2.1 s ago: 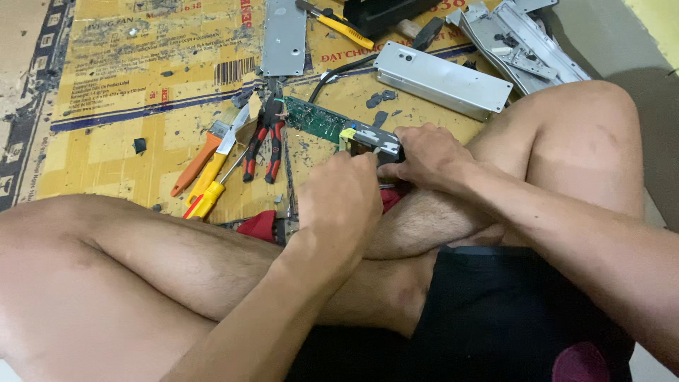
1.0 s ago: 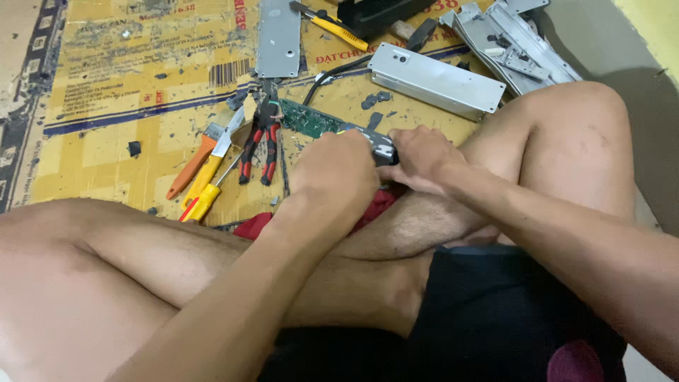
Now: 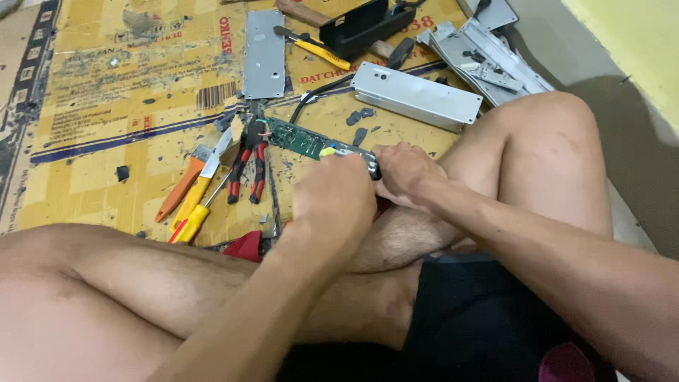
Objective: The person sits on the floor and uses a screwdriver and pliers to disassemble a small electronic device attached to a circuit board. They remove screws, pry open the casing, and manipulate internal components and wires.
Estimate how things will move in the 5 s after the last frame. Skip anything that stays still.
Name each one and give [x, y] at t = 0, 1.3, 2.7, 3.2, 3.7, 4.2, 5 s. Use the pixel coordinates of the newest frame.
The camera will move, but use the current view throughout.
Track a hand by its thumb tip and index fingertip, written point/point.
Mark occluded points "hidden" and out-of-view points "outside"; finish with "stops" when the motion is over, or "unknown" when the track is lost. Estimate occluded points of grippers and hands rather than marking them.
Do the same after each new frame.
green circuit board with gray potted components: [324, 147] [320, 146] [328, 146] [319, 134] [319, 135] [325, 135] [323, 141]
left hand: [347, 194]/[348, 192] [315, 167]/[320, 164] [313, 156]/[325, 150] [312, 167]/[319, 164] [324, 165]/[325, 167] [322, 141]/[325, 149] [316, 168]/[327, 158]
right hand: [375, 178]/[381, 171] [338, 161]/[355, 152] [335, 170]/[360, 159] [339, 162]/[363, 146] [339, 164]/[363, 146] [340, 160]/[360, 144] [339, 113]/[353, 129]

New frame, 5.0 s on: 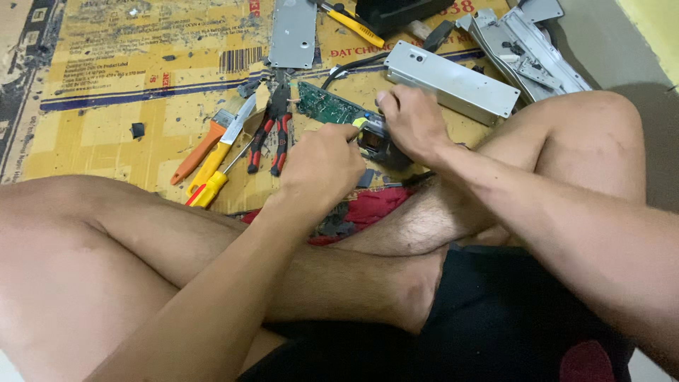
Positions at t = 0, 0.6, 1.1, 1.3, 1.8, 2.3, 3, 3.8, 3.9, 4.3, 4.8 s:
green circuit board with gray potted components: [355, 120] [348, 109] [355, 113] [355, 111] [354, 123] [348, 125] [352, 118] [384, 98] stops
screwdriver with amber handle: hidden hidden hidden hidden [306, 176] [341, 206] stops
pliers with red and black handles: [273, 126] [273, 126] [273, 126] [273, 126] [273, 126] [280, 124] [266, 130] [379, 151] [382, 148] [382, 144] [381, 155]
left hand: [351, 147]/[361, 138] [347, 142]/[352, 144] [354, 136]/[359, 122] [351, 134]/[356, 122] [283, 156]/[284, 155] [272, 142]/[259, 142] [282, 166]/[245, 164] [353, 184]/[364, 159] [357, 188]/[364, 156] [348, 186]/[363, 160] [379, 165]/[377, 167]
right hand: [376, 93]/[387, 111] [367, 121]/[372, 123] [374, 111]/[376, 124] [367, 113]/[378, 128] [365, 115]/[371, 124] [353, 120]/[368, 129] [342, 163]/[376, 135] [380, 130]/[407, 103] [383, 124]/[406, 105] [386, 130]/[407, 108] [381, 127]/[408, 104]

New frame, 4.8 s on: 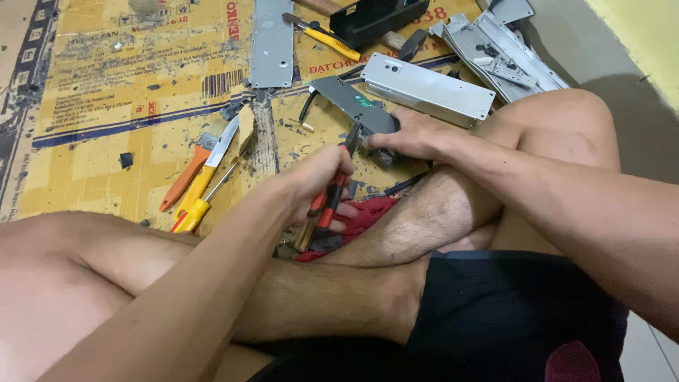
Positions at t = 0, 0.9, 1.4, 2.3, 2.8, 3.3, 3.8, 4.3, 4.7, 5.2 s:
green circuit board with gray potted components: [359, 108] [366, 108] [365, 104] [354, 108] [362, 104] [363, 110] [350, 112] [349, 112] [350, 117] [371, 83]
pliers with red and black handles: [337, 178] [338, 143] [348, 156] [329, 152] [333, 148] [360, 129] [350, 156] [337, 168] [289, 174] [286, 186]
left hand: [353, 181]/[354, 182] [334, 171]/[329, 173] [357, 165]/[356, 169] [326, 171]/[307, 175] [348, 160]/[350, 165] [370, 146]/[368, 158] [328, 185]/[335, 178] [320, 193]/[322, 185] [290, 200]/[278, 194] [300, 194]/[282, 185]
right hand: [356, 142]/[383, 116] [353, 134]/[382, 126] [353, 118]/[372, 128] [348, 140]/[378, 113] [355, 115]/[376, 120] [352, 113]/[366, 138] [378, 130]/[368, 124] [376, 122]/[369, 126] [384, 162]/[385, 123] [409, 79]/[427, 83]

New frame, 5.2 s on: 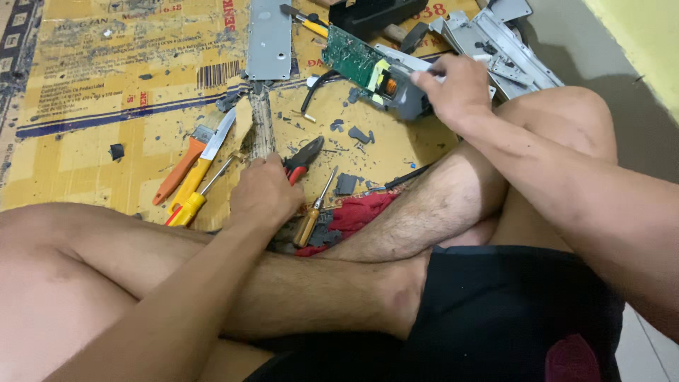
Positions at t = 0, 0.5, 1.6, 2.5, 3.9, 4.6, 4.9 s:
green circuit board with gray potted components: [373, 74] [371, 84] [379, 73] [372, 73] [334, 110] [331, 122] [335, 117]
screwdriver with amber handle: [315, 210] [315, 210] [315, 210] [332, 179] [354, 137] [354, 147] [354, 152]
pliers with red and black handles: [293, 173] [296, 171] [304, 164] [289, 175] stops
left hand: [300, 185]/[281, 176] [301, 185]/[282, 174] [299, 174]/[284, 166] [331, 198]/[324, 195] [347, 152]/[341, 149] [363, 171]/[364, 157] [352, 170]/[359, 156]
right hand: [412, 71]/[429, 76] [401, 154]/[410, 155] [441, 80]/[431, 82] [407, 92]/[401, 93] [368, 161]/[378, 139] [357, 169]/[369, 138] [346, 170]/[368, 137]

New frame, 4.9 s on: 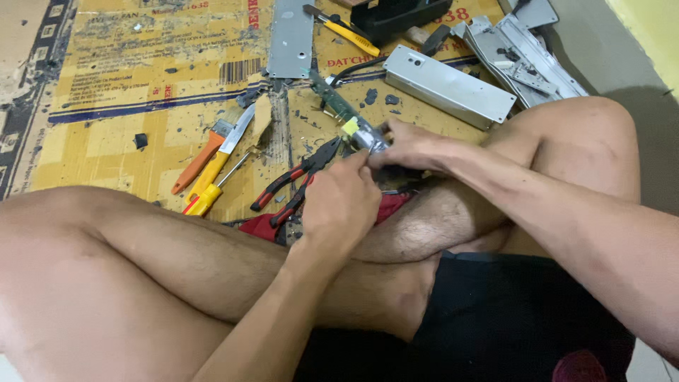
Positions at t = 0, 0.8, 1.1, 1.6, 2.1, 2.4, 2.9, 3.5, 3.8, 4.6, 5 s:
green circuit board with gray potted components: [350, 119] [362, 106] [363, 103] [371, 84] [367, 94] [366, 85] [359, 88] [366, 97] [365, 100] [369, 95] [370, 95]
left hand: [364, 172]/[371, 159] [367, 150]/[368, 152] [371, 148]/[367, 152] [385, 118]/[382, 124] [374, 147]/[365, 150] [377, 115]/[368, 123] [374, 122]/[369, 132] [357, 153]/[366, 150] [362, 140]/[359, 146] [364, 155]/[361, 147] [364, 140]/[363, 140]
right hand: [358, 172]/[382, 140] [367, 148]/[385, 135] [372, 158]/[388, 144] [385, 159]/[390, 153] [394, 161]/[389, 151] [396, 152]/[391, 152] [395, 157]/[389, 157] [361, 135]/[388, 153] [370, 137]/[395, 149] [369, 133]/[394, 148] [386, 154]/[395, 154]

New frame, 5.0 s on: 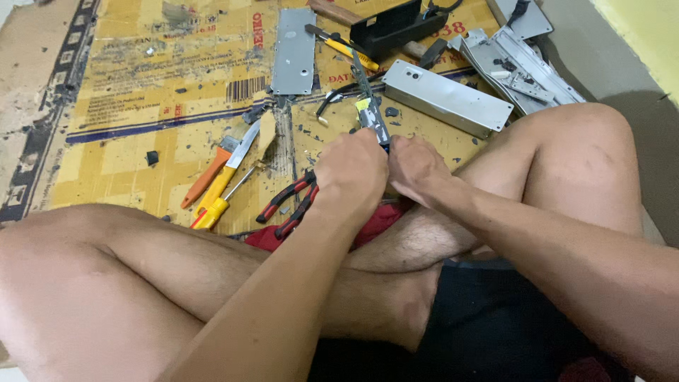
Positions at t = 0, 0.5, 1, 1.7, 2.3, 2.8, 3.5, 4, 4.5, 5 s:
left hand: [363, 152]/[363, 152] [371, 146]/[366, 146] [370, 167]/[365, 168] [374, 159]/[370, 157] [366, 153]/[366, 154] [365, 149]/[363, 150] [361, 142]/[359, 148] [367, 149]/[362, 144] [366, 134]/[364, 133] [366, 161]/[365, 166]
right hand: [386, 165]/[395, 165] [385, 159]/[392, 162] [390, 167]/[392, 173] [393, 165]/[396, 172] [389, 164]/[395, 158] [394, 163]/[395, 166] [377, 151]/[394, 162] [385, 152]/[395, 159] [381, 149]/[396, 159] [395, 159]/[401, 158]

